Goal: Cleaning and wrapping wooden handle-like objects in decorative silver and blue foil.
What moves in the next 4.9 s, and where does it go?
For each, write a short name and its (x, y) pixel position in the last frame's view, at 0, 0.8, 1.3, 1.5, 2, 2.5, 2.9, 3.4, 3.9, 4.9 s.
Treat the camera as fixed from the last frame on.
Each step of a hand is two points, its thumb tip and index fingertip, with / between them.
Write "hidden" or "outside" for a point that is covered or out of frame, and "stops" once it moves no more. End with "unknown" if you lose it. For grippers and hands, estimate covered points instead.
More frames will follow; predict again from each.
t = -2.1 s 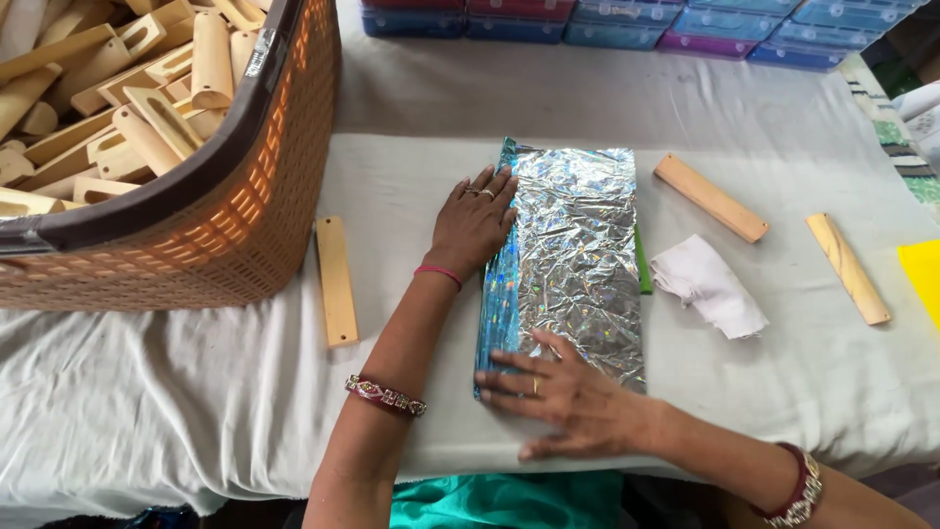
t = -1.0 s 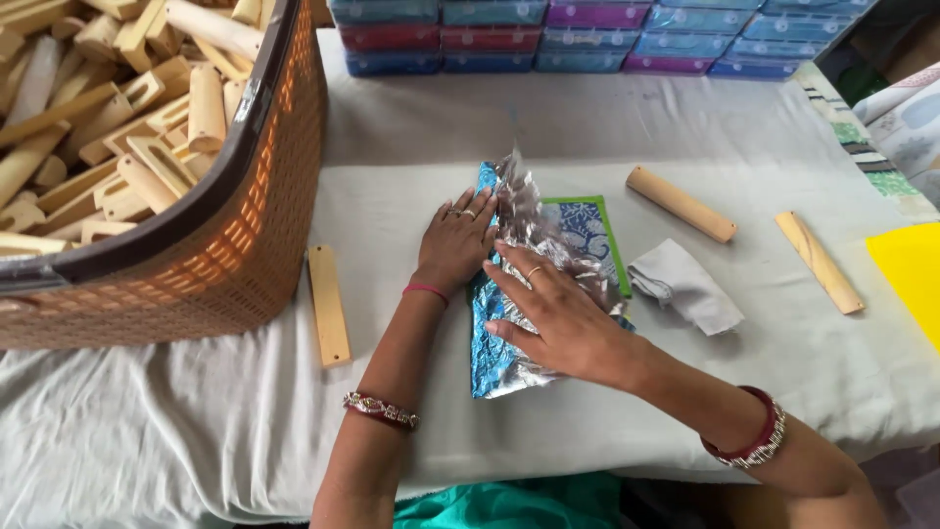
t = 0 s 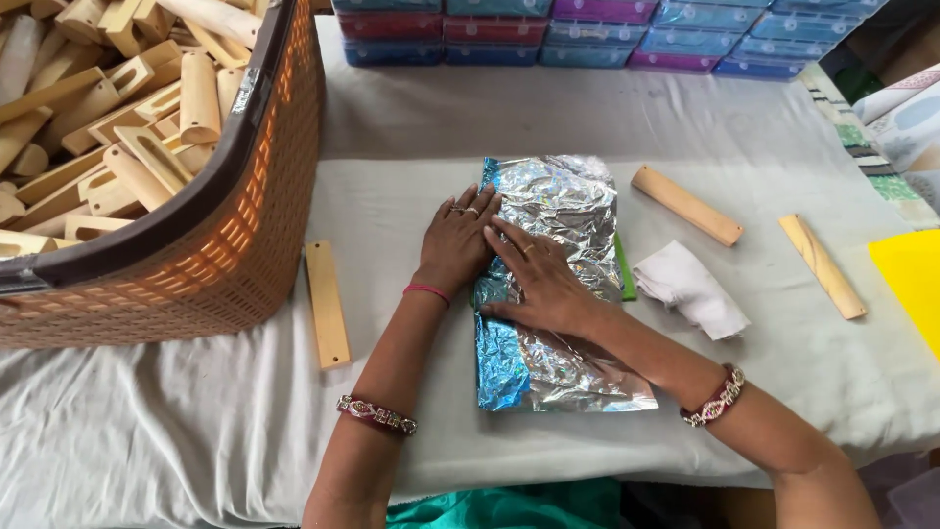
rounded wooden handle: (687, 206) (687, 206) (687, 206) (687, 206) (676, 196) (677, 200) (625, 169) (538, 179) (538, 182) (533, 190)
left hand: (492, 226)/(497, 193) (513, 199)/(517, 173) (533, 221)/(527, 194) (541, 232)/(525, 193) (541, 232)/(525, 191) (542, 232)/(525, 191) (544, 231)/(527, 189) (542, 224)/(524, 188) (479, 213)/(473, 198) (491, 192)/(488, 164)
right hand: (486, 316)/(489, 228) (486, 361)/(486, 273) (491, 355)/(497, 288) (525, 375)/(514, 319) (672, 218)/(687, 183) (678, 219)/(685, 188) (632, 198)/(639, 161) (547, 198)/(546, 165) (546, 205)/(546, 171) (546, 211)/(542, 179)

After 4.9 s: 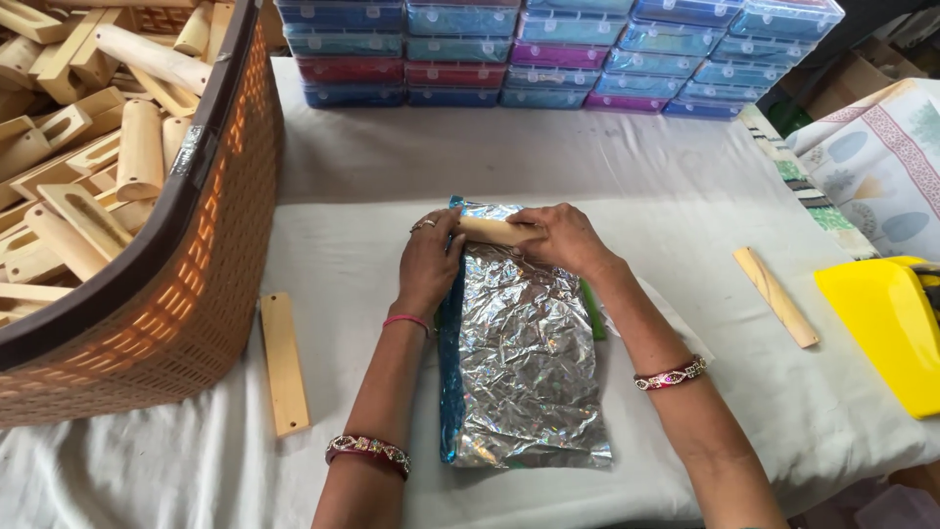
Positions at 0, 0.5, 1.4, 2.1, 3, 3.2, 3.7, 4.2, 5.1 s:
silver and blue foil sheet: (523, 338) (521, 338) (519, 337) (524, 335) (539, 325) (518, 300) (536, 319) (536, 332) (527, 346)
left hand: (462, 236)/(458, 208) (465, 240)/(460, 218) (462, 241)/(459, 218) (462, 244)/(460, 219) (471, 245)/(448, 196) (477, 246)/(439, 178) (474, 254)/(469, 205) (455, 252)/(459, 248) (471, 261)/(471, 236)
right hand: (518, 253)/(512, 222) (518, 256)/(512, 221) (550, 219)/(550, 216) (534, 222)/(533, 205) (529, 254)/(521, 244) (535, 255)/(522, 243) (534, 258)/(526, 254) (533, 260)/(531, 258) (577, 232)/(579, 216)

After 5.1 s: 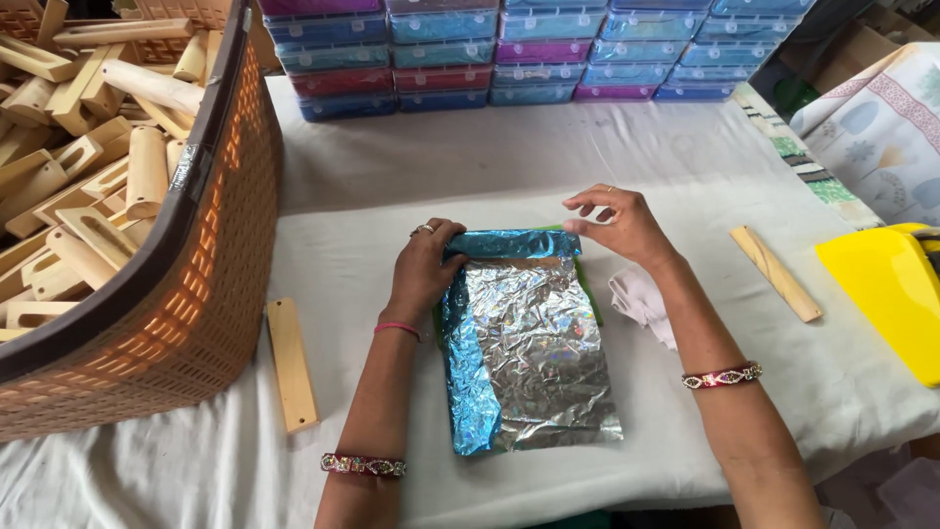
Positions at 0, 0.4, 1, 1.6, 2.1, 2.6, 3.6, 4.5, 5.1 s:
silver and blue foil sheet: (526, 338) (530, 337) (524, 339) (525, 327) (513, 306) (528, 333) (524, 337) stops
left hand: (464, 259)/(462, 234) (466, 260)/(464, 235) (448, 245)/(447, 213) (459, 270)/(448, 213) (461, 264)/(461, 235) (460, 262)/(461, 235) (440, 242)/(441, 228) (450, 266)/(449, 246) (449, 261)/(446, 246)
right hand: (566, 222)/(567, 206) (552, 254)/(548, 230) (547, 261)/(546, 233) (547, 261)/(548, 234) (545, 264)/(547, 237) (535, 252)/(532, 227) (536, 265)/(535, 244) (536, 261)/(533, 240) (531, 271)/(528, 244)

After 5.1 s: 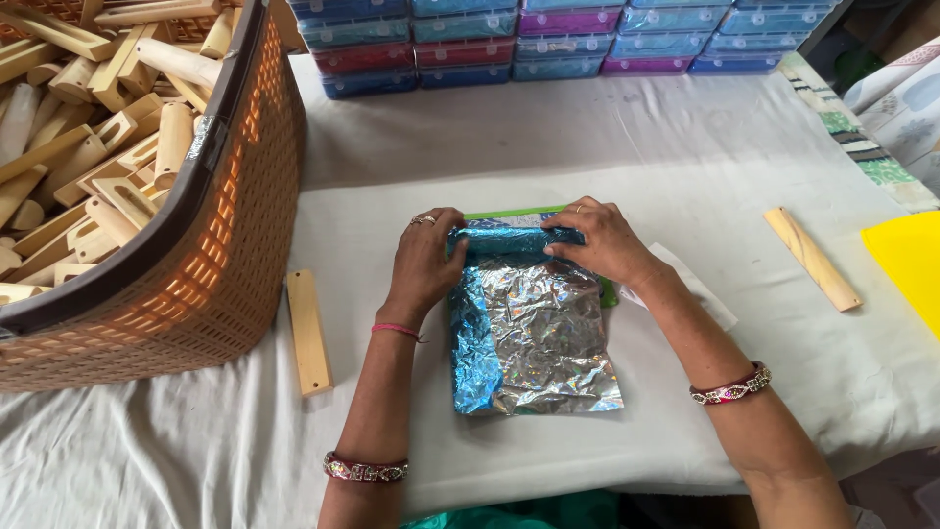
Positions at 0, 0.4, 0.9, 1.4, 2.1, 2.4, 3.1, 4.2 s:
silver and blue foil sheet: (530, 320) (528, 311) (522, 313) (514, 312) (511, 302) (513, 302) (526, 288) (517, 270)
left hand: (464, 241)/(461, 226) (468, 239)/(463, 219) (467, 249)/(462, 228) (461, 257)/(460, 230) (463, 249)/(459, 229) (464, 258)/(459, 234) (470, 252)/(457, 239) (479, 258)/(470, 235)
right hand: (547, 254)/(545, 227) (542, 256)/(541, 228) (536, 244)/(535, 222) (529, 257)/(531, 232) (528, 267)/(531, 235) (526, 257)/(526, 231) (532, 257)/(532, 230) (534, 259)/(531, 228)

